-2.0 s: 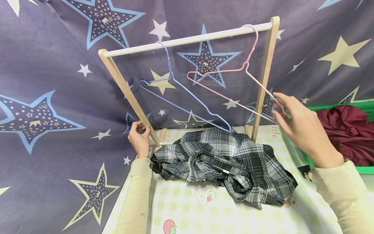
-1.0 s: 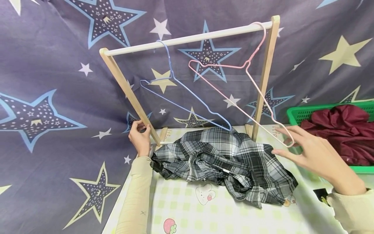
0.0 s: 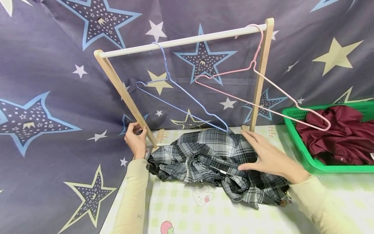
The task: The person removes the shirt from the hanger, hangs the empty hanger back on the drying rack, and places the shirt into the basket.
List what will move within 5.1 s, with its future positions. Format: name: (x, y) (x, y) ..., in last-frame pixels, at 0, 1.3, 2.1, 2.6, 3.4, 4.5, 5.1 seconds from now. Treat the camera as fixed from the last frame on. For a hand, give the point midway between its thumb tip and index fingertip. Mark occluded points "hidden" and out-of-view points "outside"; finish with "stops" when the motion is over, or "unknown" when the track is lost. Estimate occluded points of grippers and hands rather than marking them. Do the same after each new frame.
gray plaid shirt: (221, 166) (221, 166) (216, 163) (216, 166) (217, 172) (220, 178) (219, 181)
right hand: (235, 147) (210, 146) (208, 147) (208, 152) (208, 166) (208, 170) (208, 171)

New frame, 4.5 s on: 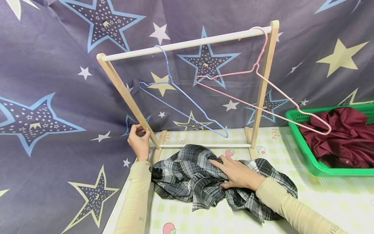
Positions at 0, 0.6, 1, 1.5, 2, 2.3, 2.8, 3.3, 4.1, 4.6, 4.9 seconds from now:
gray plaid shirt: (221, 181) (220, 183) (222, 180) (227, 170) (238, 156) (247, 151) (265, 142) (279, 140) (292, 141) (300, 142) (305, 140)
right hand: (209, 172) (209, 173) (211, 169) (212, 157) (224, 147) (232, 142) (252, 133) (270, 131) (288, 130) (298, 131) (304, 131)

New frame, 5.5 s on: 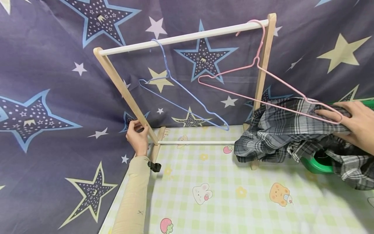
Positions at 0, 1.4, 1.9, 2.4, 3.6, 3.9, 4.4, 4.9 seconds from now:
gray plaid shirt: (313, 133) hidden hidden hidden (327, 119) stops

